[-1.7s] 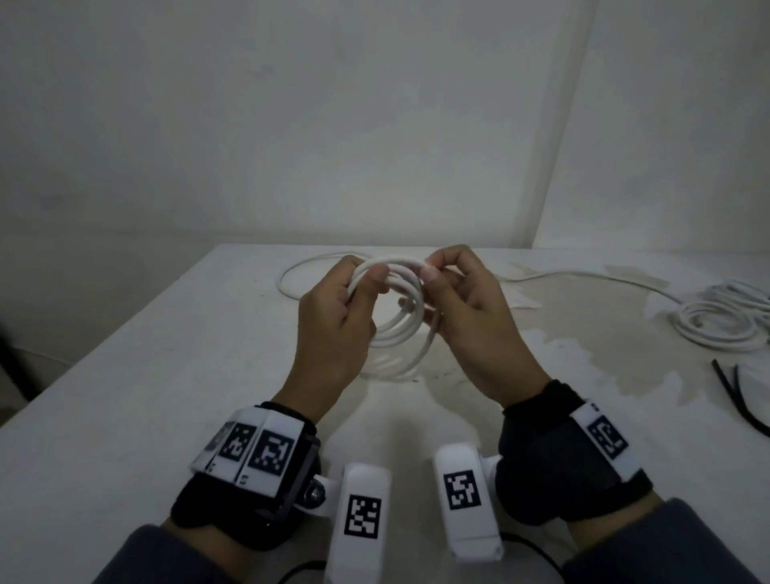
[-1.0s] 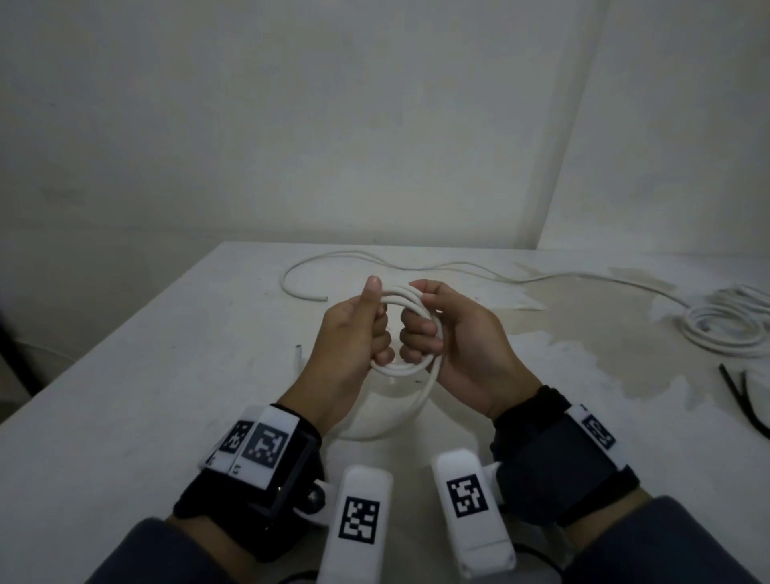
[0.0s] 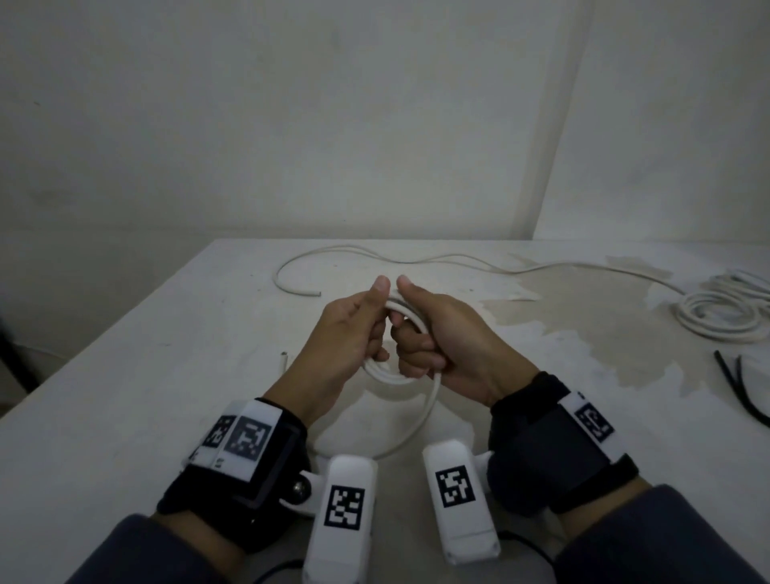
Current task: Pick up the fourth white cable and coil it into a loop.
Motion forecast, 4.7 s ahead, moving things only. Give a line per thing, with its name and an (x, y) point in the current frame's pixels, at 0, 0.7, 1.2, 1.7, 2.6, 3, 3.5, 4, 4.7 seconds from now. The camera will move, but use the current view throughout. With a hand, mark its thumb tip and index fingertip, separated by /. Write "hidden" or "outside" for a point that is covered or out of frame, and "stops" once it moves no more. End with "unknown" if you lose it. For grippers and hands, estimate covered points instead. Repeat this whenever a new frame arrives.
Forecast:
short white cable: (397, 343) (462, 305) (423, 310) (414, 326) (400, 340) (323, 310) (357, 325) (364, 324) (414, 344)
left hand: (385, 276)/(396, 323) (408, 317)/(424, 339) (373, 292)/(381, 275) (388, 292)/(416, 279) (395, 288)/(383, 307) (319, 254)/(310, 277) (355, 267)/(341, 288) (340, 268)/(335, 290) (390, 317)/(392, 317)
right hand: (400, 274)/(397, 323) (506, 273)/(490, 293) (454, 266)/(453, 301) (426, 279)/(427, 312) (405, 288)/(417, 299) (389, 300)/(387, 307) (395, 309)/(388, 302) (393, 302)/(384, 305) (422, 321)/(413, 304)

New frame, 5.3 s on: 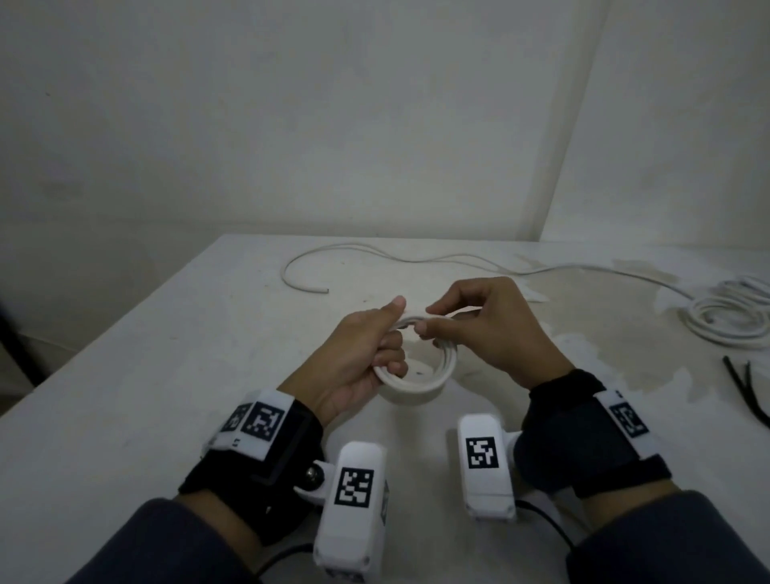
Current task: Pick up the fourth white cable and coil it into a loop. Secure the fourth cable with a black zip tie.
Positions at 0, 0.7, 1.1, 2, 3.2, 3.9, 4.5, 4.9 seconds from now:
short white cable: (415, 354) (404, 367) (402, 372) (473, 380) (436, 368) (437, 371) (435, 362) (435, 365)
black zip tie: (753, 395) (753, 395) (753, 395) (746, 406) (456, 305) (436, 324) stops
left hand: (403, 295)/(401, 318) (405, 318)/(387, 331) (404, 322)/(382, 336) (474, 330)/(455, 345) (434, 317)/(415, 326) (437, 320)/(438, 333) (432, 307)/(449, 312) (434, 307)/(452, 308)
right hand: (415, 329)/(431, 320) (416, 342)/(424, 341) (566, 347)/(571, 346) (752, 367)/(751, 360) (439, 327)/(450, 321) (439, 344)/(447, 334) (444, 306)/(441, 280) (441, 320)/(431, 291)

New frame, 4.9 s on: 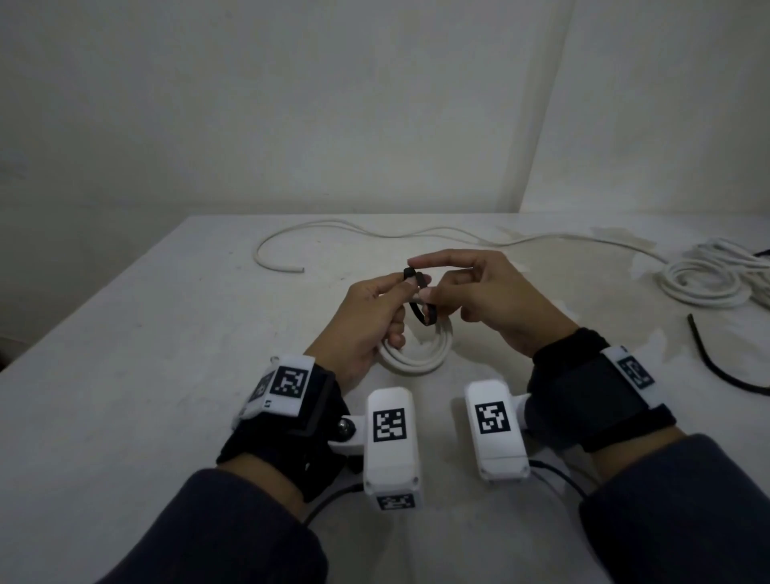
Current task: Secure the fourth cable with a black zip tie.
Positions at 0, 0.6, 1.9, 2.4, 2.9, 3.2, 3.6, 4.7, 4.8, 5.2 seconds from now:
short white cable: (415, 340) (416, 342) (416, 342) (418, 343) (435, 351) (439, 360) (438, 345) (428, 340) (426, 339) (422, 335)
black zip tie: (420, 297) (422, 300) (426, 289) (428, 285) (462, 285) (457, 289) (447, 273) (452, 257) (455, 254) (458, 249)
left hand: (413, 280)/(431, 280) (417, 283)/(434, 281) (416, 285)/(425, 291) (418, 284)/(423, 294) (438, 301)/(444, 310) (435, 306)/(437, 324) (430, 292)/(441, 303) (445, 286)/(441, 298) (446, 288)/(438, 302) (441, 290)/(431, 302)
right hand: (419, 292)/(409, 264) (422, 295)/(410, 271) (421, 299)/(422, 274) (419, 285)/(427, 274) (460, 260)/(495, 250) (448, 260)/(503, 257) (432, 265)/(454, 254) (436, 271)/(445, 278) stops

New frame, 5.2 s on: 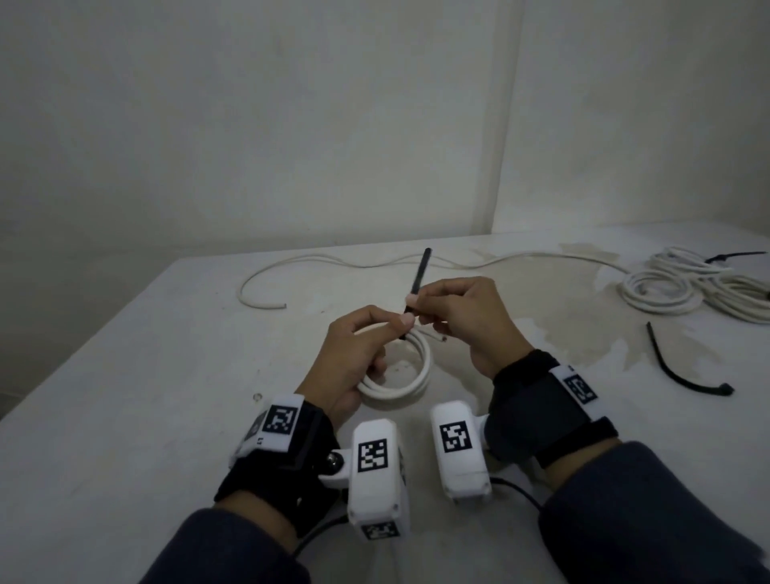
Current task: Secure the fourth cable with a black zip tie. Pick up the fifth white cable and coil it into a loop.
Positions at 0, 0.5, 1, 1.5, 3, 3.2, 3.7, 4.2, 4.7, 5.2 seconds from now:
short white cable: (396, 362) (445, 349) (706, 317) (663, 295) stops
black zip tie: (417, 283) (447, 284) (748, 306) (701, 290) (697, 284) stops
long white cable: (409, 256) (409, 256) (409, 256) (415, 266) (318, 370) (342, 278) (319, 359) (315, 309) (317, 304) (322, 280)
left hand: (410, 318)/(401, 331) (458, 302)/(455, 309) (542, 273)/(524, 263) (486, 253)/(478, 256) (317, 287)/(327, 254) (321, 164)/(329, 108) (287, 290)/(278, 299) (378, 322)/(384, 348) (367, 315)/(386, 325) (308, 296)/(323, 279)
right hand: (406, 299)/(415, 303) (466, 333)/(471, 319) (742, 307)/(755, 314) (684, 268)/(693, 278) (505, 305)/(480, 303) (497, 292)/(479, 285) (487, 273)/(487, 273) (481, 294)/(478, 281) (455, 297)/(458, 293) (412, 265)/(407, 275)

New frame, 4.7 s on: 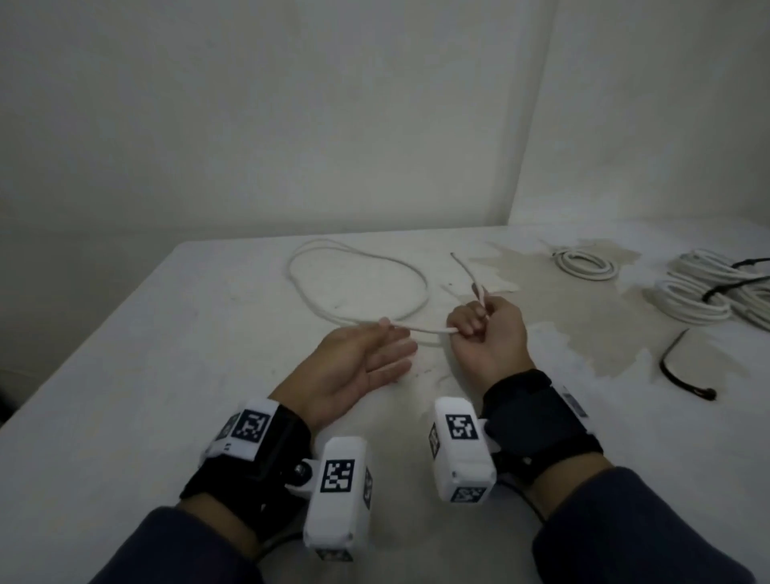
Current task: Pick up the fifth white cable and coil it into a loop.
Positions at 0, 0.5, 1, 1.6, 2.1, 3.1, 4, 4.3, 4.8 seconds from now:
long white cable: (337, 307) (341, 283) (369, 322) (379, 319) (372, 312) (387, 328) (386, 324) (380, 339) (376, 330)
left hand: (387, 318)/(405, 327) (325, 295)/(340, 278) (401, 347)/(409, 334) (384, 322)/(396, 312) (371, 304)/(370, 314) (365, 298)/(391, 302) (392, 305)/(395, 329) (387, 313)/(378, 332) (367, 294)/(384, 307)
right hand: (476, 299)/(480, 296) (436, 268)/(429, 278) (391, 318)/(414, 300) (384, 344)/(385, 282) (409, 317)/(417, 249) (400, 293)/(411, 311) (392, 296)/(365, 288) (389, 333)/(389, 301) (386, 297)/(385, 324)

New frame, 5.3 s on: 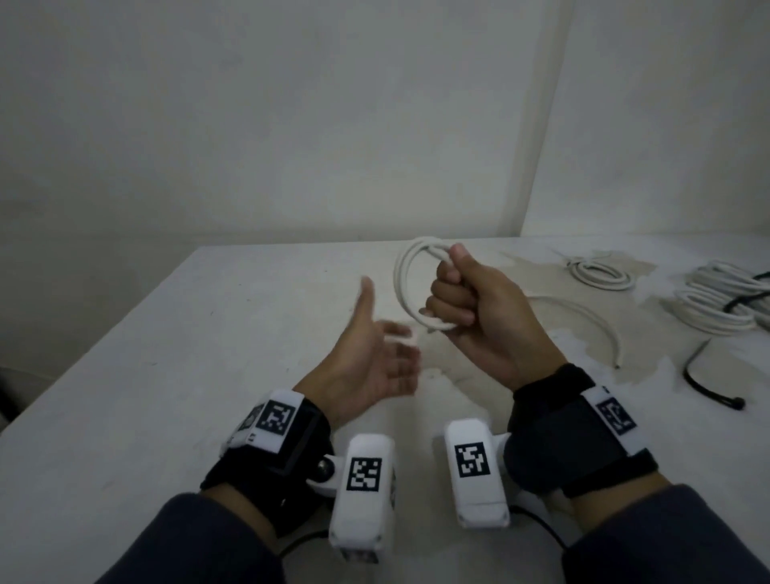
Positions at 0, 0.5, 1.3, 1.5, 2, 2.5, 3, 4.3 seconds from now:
long white cable: (427, 284) (423, 290) (416, 310) (417, 321) (405, 328) (389, 313) (385, 305) (445, 274)
left hand: (382, 280)/(419, 334) (400, 302)/(373, 281) (398, 328)/(415, 289) (394, 298)/(415, 293) (404, 288)/(391, 318) (394, 276)/(380, 304) (362, 258)/(379, 285) (387, 288)/(404, 286)
right hand: (451, 248)/(454, 282) (465, 260)/(443, 278) (430, 276)/(437, 295) (418, 285)/(426, 304) (418, 280)/(407, 246) (421, 273)/(428, 266) (417, 277)/(413, 293) (481, 262)/(484, 266)

